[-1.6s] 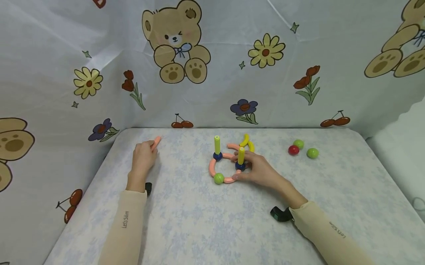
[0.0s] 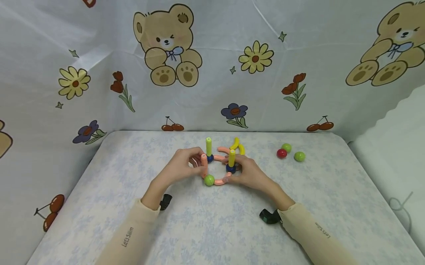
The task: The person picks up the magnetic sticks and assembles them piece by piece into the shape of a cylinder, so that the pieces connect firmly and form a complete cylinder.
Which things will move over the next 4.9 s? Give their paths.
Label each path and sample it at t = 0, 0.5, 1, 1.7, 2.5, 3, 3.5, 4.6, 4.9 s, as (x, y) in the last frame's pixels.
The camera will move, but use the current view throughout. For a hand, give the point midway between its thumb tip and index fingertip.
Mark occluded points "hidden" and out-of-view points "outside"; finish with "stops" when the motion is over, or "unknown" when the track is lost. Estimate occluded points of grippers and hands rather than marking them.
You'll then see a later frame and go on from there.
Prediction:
magnetic ring structure with upright sticks: (218, 169) (218, 169) (218, 169) (217, 168) (217, 170) (218, 174) (222, 178) (228, 187) (229, 187)
straight pink magnetic stick: (204, 163) (209, 171) (209, 171) (208, 170) (206, 171) (205, 174) (208, 178) (215, 185) (215, 185)
green magnetic ball: (299, 156) (299, 156) (299, 156) (299, 156) (299, 156) (292, 152) (284, 142) (229, 153) (229, 154)
left hand: (208, 165) (213, 179) (207, 170) (205, 166) (209, 161) (213, 164) (219, 167) (232, 174) (231, 174)
right hand: (227, 174) (227, 174) (232, 171) (273, 141) (310, 152) (292, 153) (286, 143) (232, 155) (234, 152)

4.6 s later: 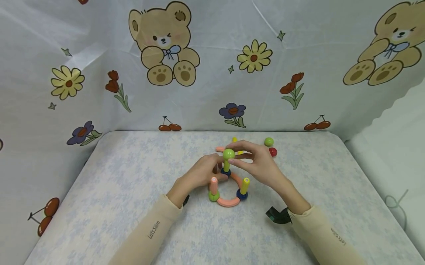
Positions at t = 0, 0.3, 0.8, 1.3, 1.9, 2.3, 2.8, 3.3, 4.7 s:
magnetic ring structure with upright sticks: (227, 187) (228, 187) (226, 183) (220, 176) (220, 175) (220, 175) (219, 175) (219, 175) (220, 179)
straight pink magnetic stick: (214, 185) (214, 185) (214, 184) (211, 177) (210, 177) (211, 177) (211, 177) (211, 176) (210, 180)
green magnetic ball: (228, 155) (228, 155) (225, 152) (215, 144) (214, 143) (213, 144) (214, 143) (214, 143) (217, 148)
red magnetic ball: (273, 152) (273, 152) (273, 152) (273, 152) (272, 151) (269, 147) (248, 144) (235, 156) (241, 161)
left hand: (230, 174) (230, 174) (226, 172) (217, 165) (219, 163) (220, 163) (221, 162) (219, 163) (219, 167)
right hand: (231, 156) (233, 152) (263, 138) (279, 146) (276, 151) (273, 147) (254, 142) (240, 155) (247, 159)

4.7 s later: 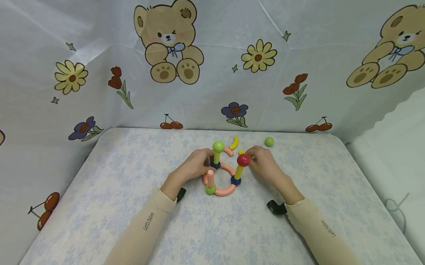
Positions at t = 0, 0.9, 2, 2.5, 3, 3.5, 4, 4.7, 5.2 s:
magnetic ring structure with upright sticks: (220, 178) (222, 183) (222, 184) (224, 184) (224, 183) (223, 182) (220, 170) stops
straight pink magnetic stick: (211, 179) (210, 183) (210, 184) (210, 184) (211, 184) (212, 184) (219, 175) stops
green magnetic ball: (218, 146) (223, 152) (221, 154) (220, 153) (220, 152) (218, 153) (208, 147) (205, 146) (205, 145)
red magnetic ball: (244, 160) (246, 171) (244, 174) (245, 174) (246, 172) (245, 170) (237, 143) (232, 138) (232, 138)
green magnetic ball: (269, 141) (269, 141) (269, 141) (269, 141) (269, 141) (269, 141) (269, 145) (252, 144) (224, 162)
curved yellow magnetic stick: (242, 152) (239, 155) (236, 157) (237, 157) (237, 156) (236, 155) (222, 139) (218, 136) (217, 136)
left hand: (220, 166) (223, 173) (223, 173) (224, 172) (224, 172) (223, 171) (213, 165) (210, 166) (212, 162)
right hand: (248, 159) (243, 156) (239, 154) (239, 153) (253, 142) (269, 142) (271, 145) (254, 144) (225, 162)

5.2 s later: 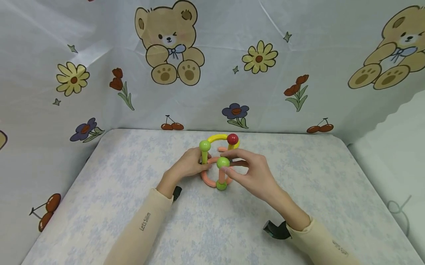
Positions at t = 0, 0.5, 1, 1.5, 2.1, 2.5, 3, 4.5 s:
green magnetic ball: (205, 146) (205, 146) (201, 147) (200, 148) (193, 149) stops
red magnetic ball: (232, 139) (233, 139) (229, 141) (227, 141) (218, 137) stops
curved yellow magnetic stick: (217, 137) (217, 137) (214, 138) (212, 139) (203, 138) stops
left hand: (213, 164) (216, 163) (212, 165) (211, 171) (205, 173) stops
right hand: (224, 164) (222, 168) (224, 181) (229, 176) (231, 151) (226, 153) (234, 149) (222, 146)

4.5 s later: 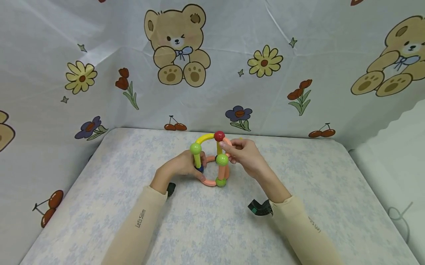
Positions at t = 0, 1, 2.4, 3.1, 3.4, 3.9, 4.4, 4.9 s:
magnetic ring structure with upright sticks: (213, 169) (210, 157) (212, 156) (213, 159) (212, 161) (213, 165) stops
straight pink magnetic stick: (222, 172) (222, 152) (226, 150) stops
green magnetic ball: (196, 149) (195, 144) (201, 146) (208, 151) (213, 157) (218, 160) (223, 161) (223, 161)
red magnetic ball: (219, 136) (206, 124) (206, 125) (203, 129) (199, 136) (198, 141) (199, 146) (199, 146)
green magnetic ball: (222, 160) (223, 141) (228, 138) (229, 136) (227, 137) stops
curved yellow magnetic stick: (205, 138) (195, 131) (197, 133) (199, 141) (199, 150) (203, 156) (207, 160) (207, 160)
curved pink magnetic stick: (228, 144) (218, 129) (220, 127) (217, 127) (213, 131) (211, 134) stops
left hand: (207, 174) (206, 164) (201, 155) (205, 166) (197, 163) (206, 163) stops
right hand: (225, 148) (223, 161) (226, 157) (225, 156) (225, 157) (239, 148) (248, 149) (246, 151)

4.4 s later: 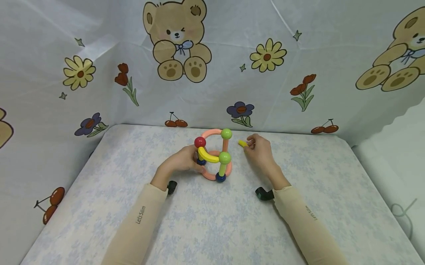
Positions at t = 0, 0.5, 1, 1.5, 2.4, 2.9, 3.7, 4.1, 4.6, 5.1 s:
magnetic ring structure with upright sticks: (215, 163) (215, 164) (215, 163) (216, 164) (216, 163) (220, 162) (222, 154) (221, 154) (221, 155) (219, 158)
straight pink magnetic stick: (225, 146) (225, 146) (225, 146) (225, 145) (225, 144) (226, 143) (219, 135) (218, 135) (219, 136) (221, 139)
green magnetic ball: (224, 158) (225, 158) (225, 157) (226, 157) (226, 157) (234, 154) (241, 138) (240, 138) (239, 141) (235, 148)
red magnetic ball: (200, 143) (200, 142) (200, 142) (199, 142) (201, 143) (206, 144) (213, 143) (211, 144) (210, 144) (205, 144)
green magnetic ball: (226, 134) (226, 134) (226, 134) (226, 133) (226, 132) (228, 131) (220, 123) (219, 123) (220, 125) (222, 127)
curved yellow magnetic stick: (208, 157) (208, 157) (208, 157) (208, 157) (209, 156) (217, 157) (229, 148) (228, 148) (225, 150) (220, 153)
curved yellow magnetic stick: (244, 144) (245, 147) (239, 143) (234, 144) (234, 144) (239, 140) (233, 126) (232, 126) (233, 128) (235, 134)
left hand: (210, 160) (210, 160) (210, 159) (211, 161) (212, 160) (217, 160) (209, 149) (212, 131) (209, 138) (208, 139)
right hand: (249, 145) (248, 148) (241, 143) (235, 145) (237, 144) (242, 139) (237, 157) (236, 158) (235, 161) (233, 168)

